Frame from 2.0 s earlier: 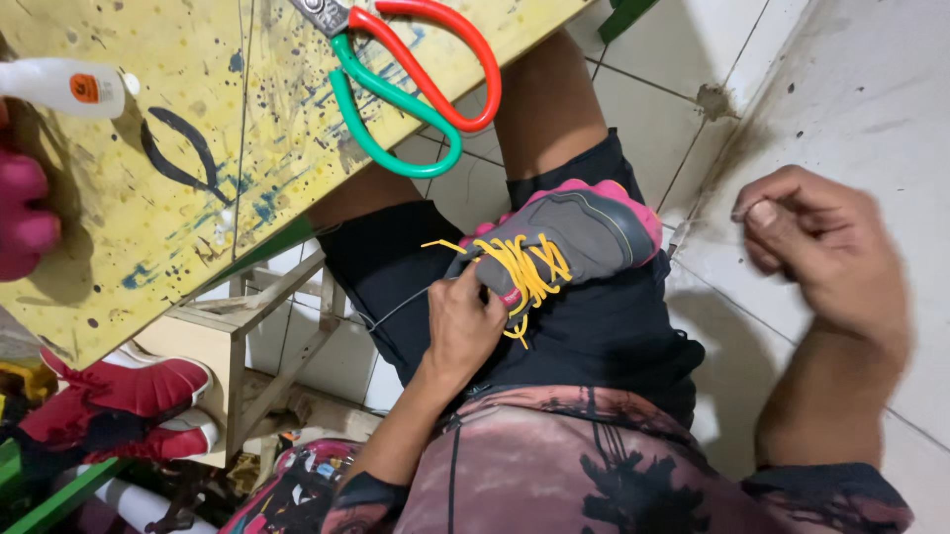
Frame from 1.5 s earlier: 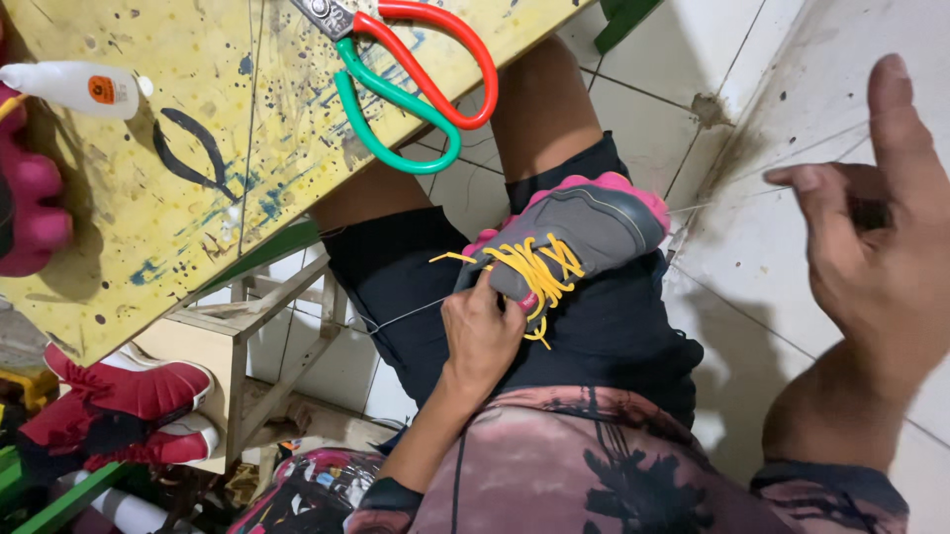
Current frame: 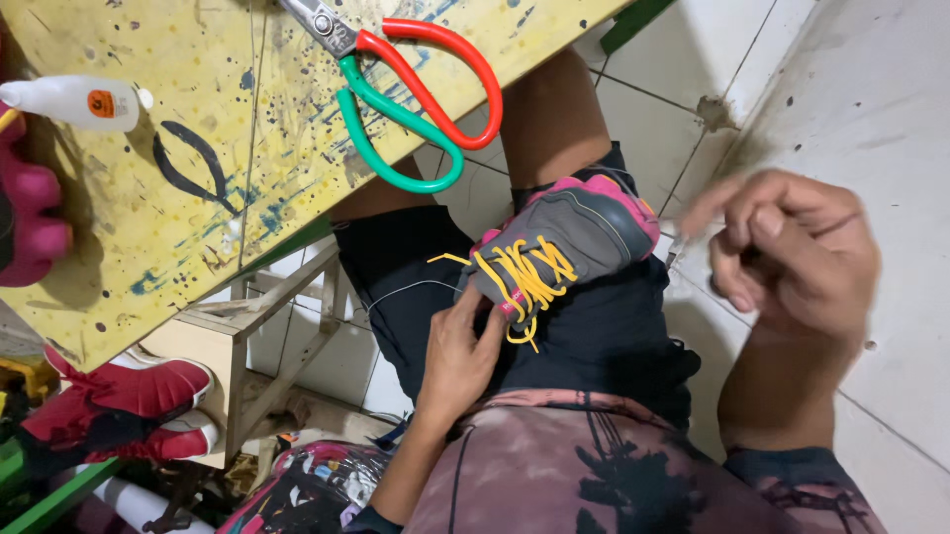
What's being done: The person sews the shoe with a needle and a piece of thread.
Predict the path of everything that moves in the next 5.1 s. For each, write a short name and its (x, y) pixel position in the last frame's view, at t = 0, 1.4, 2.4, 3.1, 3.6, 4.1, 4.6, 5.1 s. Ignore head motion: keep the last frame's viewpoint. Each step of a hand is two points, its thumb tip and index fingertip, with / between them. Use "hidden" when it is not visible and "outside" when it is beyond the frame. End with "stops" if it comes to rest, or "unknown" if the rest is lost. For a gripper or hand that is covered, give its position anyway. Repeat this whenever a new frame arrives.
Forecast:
gray and pink shoe with yellow laces: (564, 246) (560, 246) (554, 251) (550, 251) (549, 248) (590, 270) (582, 259) (572, 265)
sewing needle with dark handle: (745, 261) hidden hidden hidden (675, 235) (690, 271) (669, 231) (714, 303)
thin pale thread: (408, 288) (418, 328) (369, 291) (404, 286) (404, 286) (404, 286) (387, 280) (393, 277)
left hand: (502, 305)/(506, 298) (324, 357)/(312, 361) (448, 285)/(452, 258) (510, 337)/(516, 331) (555, 369)/(552, 364) (635, 315)/(650, 227) (639, 300)/(665, 256) (643, 300)/(657, 264)
right hand: (751, 213)/(731, 246) (606, 228)/(685, 244) (607, 233)/(678, 252) (602, 225)/(670, 244) (594, 228)/(660, 243) (621, 274)/(656, 294) (668, 202)/(680, 198) (683, 287)/(657, 277)

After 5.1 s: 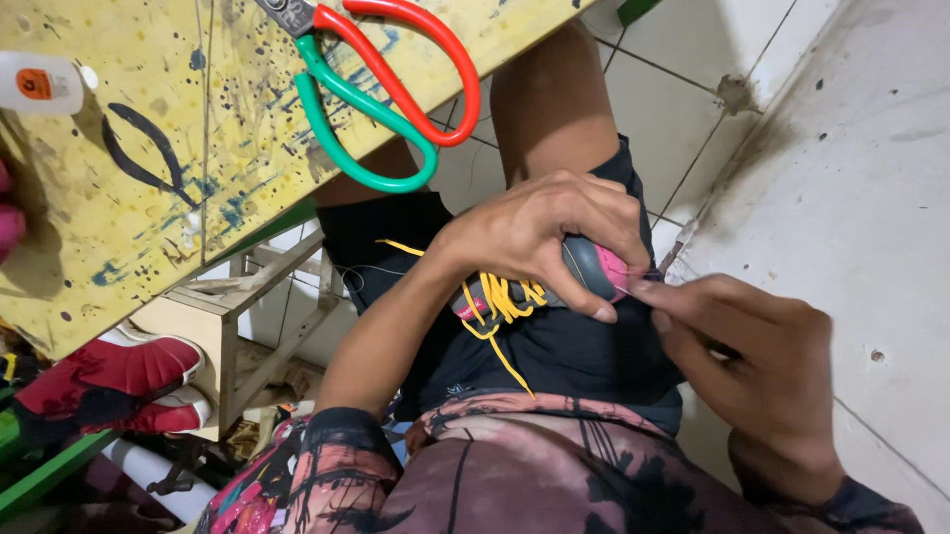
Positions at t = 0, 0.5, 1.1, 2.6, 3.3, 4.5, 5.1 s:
gray and pink shoe with yellow laces: (546, 279) (548, 281) (554, 285) (541, 269) (542, 264) (552, 250) (545, 260)
sewing needle with dark handle: (698, 329) (699, 329) (689, 315) (703, 272) (701, 286) (659, 284) (657, 295)
thin pale thread: (371, 270) (371, 270) (371, 270) (371, 270) (389, 285) (374, 269) (372, 272)
left hand: (619, 323)/(639, 283) (622, 321)/(636, 277) (630, 322)/(645, 282) (430, 326)/(417, 283) (430, 297)/(482, 284) (559, 290)/(559, 286) (560, 303)/(544, 300)
right hand: (666, 308)/(638, 296) (658, 306)/(636, 289) (681, 312)/(637, 284) (661, 272)/(665, 273) (666, 280)/(666, 274) (649, 286)/(675, 274) (637, 302)/(662, 283)

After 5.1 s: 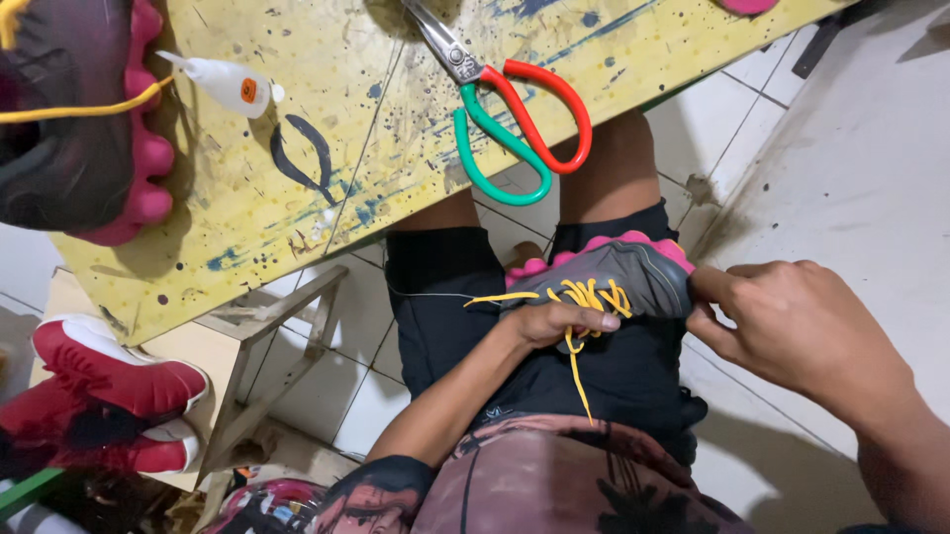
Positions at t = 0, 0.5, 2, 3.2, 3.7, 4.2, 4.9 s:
gray and pink shoe with yellow laces: (606, 282) (600, 289) (618, 280) (611, 276) (607, 274) (609, 277) (642, 269)
sewing needle with dark handle: (712, 304) hidden (805, 291) (837, 294) (778, 280) (793, 292) hidden
thin pale thread: (430, 294) (429, 295) (459, 297) (473, 292) (473, 288) (479, 288) (461, 317)
left hand: (613, 323)/(595, 322) (608, 329)/(618, 335) (522, 324)/(543, 326) (560, 314)/(548, 302) (558, 316)/(536, 312) (555, 318)/(540, 313) (353, 345)/(350, 346)
right hand: (697, 309)/(716, 295) (686, 324)/(714, 311) (828, 260)/(814, 269) (814, 265)/(874, 197) (755, 261)/(741, 286) (751, 284)/(781, 284) (687, 291)/(735, 279)

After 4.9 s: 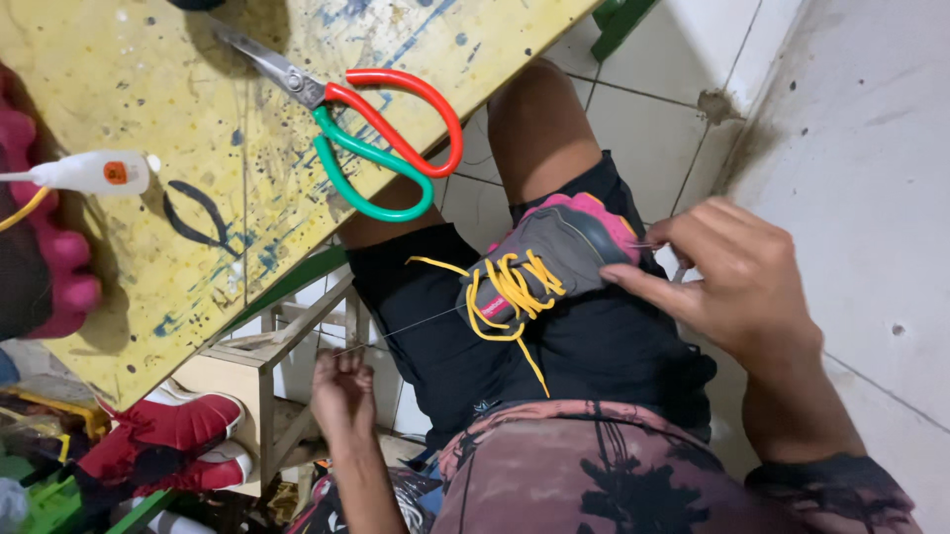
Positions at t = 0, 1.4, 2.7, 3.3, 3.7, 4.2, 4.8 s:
gray and pink shoe with yellow laces: (552, 258) (549, 248) (555, 266) (554, 269) (563, 271) (574, 273) (563, 256)
sewing needle with dark handle: hidden (666, 267) (681, 296) (682, 293) (697, 298) (678, 270) (702, 250)
thin pale thread: (416, 325) hidden (438, 229) (438, 229) (438, 229) (438, 229) (447, 246)
left hand: (339, 361)/(333, 365) (464, 318)/(483, 299) (623, 284)/(611, 259) (624, 283)/(609, 259) (631, 284)/(619, 260) (630, 277)/(626, 259) (429, 261)/(440, 261)
right hand: (604, 274)/(656, 251) (593, 265)/(643, 262) (646, 279)/(620, 264) (650, 278)/(619, 264) (664, 282)/(625, 261) (654, 270)/(664, 269) (666, 259)/(661, 249)

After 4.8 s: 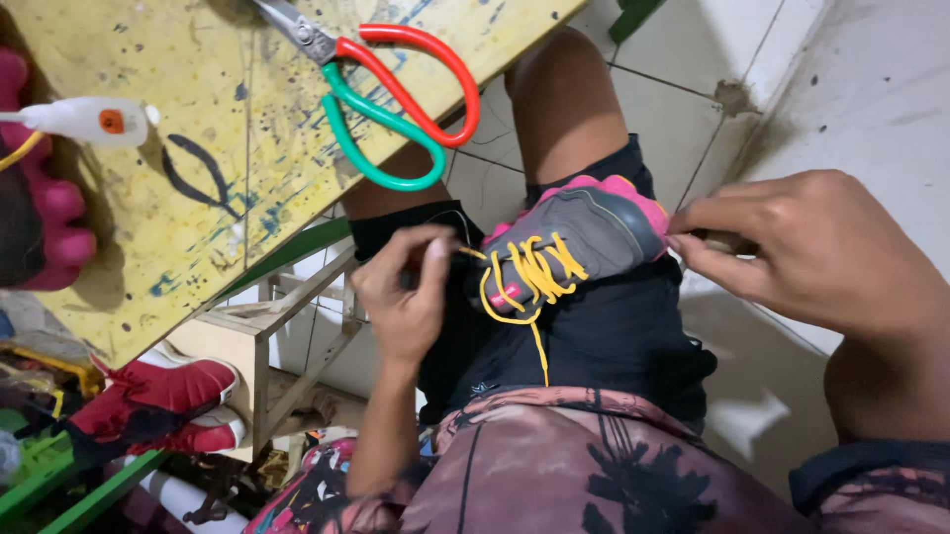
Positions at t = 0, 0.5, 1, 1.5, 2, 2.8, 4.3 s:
gray and pink shoe with yellow laces: (576, 240) (562, 240) (553, 246) (563, 246) (577, 241) (570, 241) (580, 230)
sewing needle with dark handle: (721, 242) (713, 230) (709, 234) (711, 257) (683, 253) (671, 256) hidden
thin pale thread: (457, 223) (380, 249) (406, 283) (395, 269) (409, 267) stops
left hand: (437, 238)/(449, 238) (456, 268)/(462, 250) (421, 327)/(426, 334) (443, 264)/(518, 270) (553, 278)/(575, 267) (581, 274)/(594, 274) (552, 234)/(572, 240)
right hand: (683, 249)/(678, 239) (664, 231)/(661, 227) (659, 240)/(663, 234) (684, 256)/(631, 218) (676, 264)/(636, 212) (666, 269)/(648, 227) (670, 219)/(678, 222)

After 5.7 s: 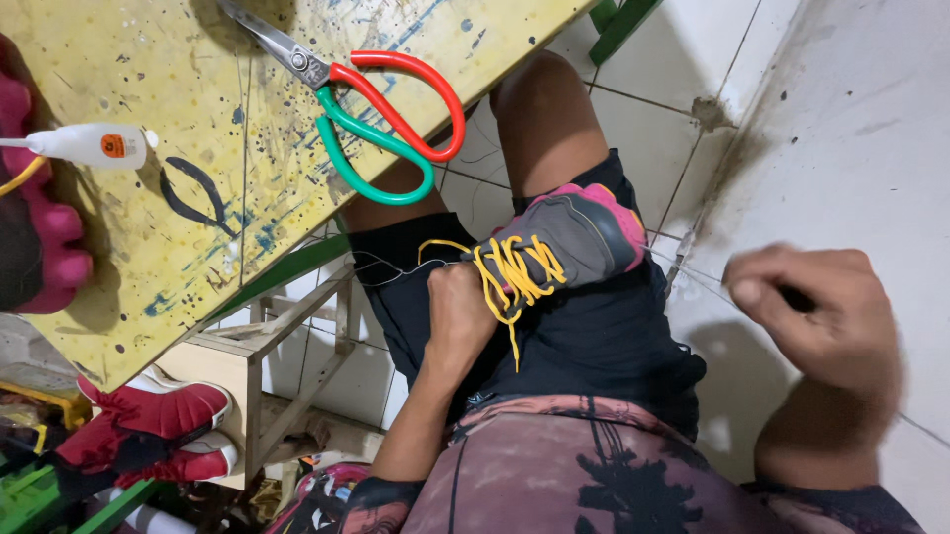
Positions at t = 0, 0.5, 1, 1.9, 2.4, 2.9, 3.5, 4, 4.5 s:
gray and pink shoe with yellow laces: (564, 243) (557, 243) (553, 241) (558, 240) (546, 233) (544, 227) (542, 234) (551, 257) (509, 284)
sewing needle with dark handle: (784, 295) (789, 262) (680, 249) (675, 232) hidden hidden hidden (635, 271) (653, 222)
thin pale thread: (393, 270) (397, 275) (394, 272) (432, 293) (414, 313) (418, 314) (423, 318) (511, 278) (614, 231)
left hand: (499, 283)/(479, 301) (504, 284)/(471, 299) (501, 290)/(471, 303) (387, 313)/(401, 308) (314, 362)/(302, 372) (317, 347)/(316, 362) (338, 336)/(355, 341) (577, 329)/(580, 215) (576, 303)/(572, 259)
right hand: (737, 283)/(736, 296) (743, 249)/(797, 158) (643, 245)/(616, 201) (590, 249)/(639, 176) (582, 250)/(653, 233) (573, 223)/(644, 239) (578, 227)/(655, 243) (568, 265)/(644, 277) (653, 191)/(664, 200)

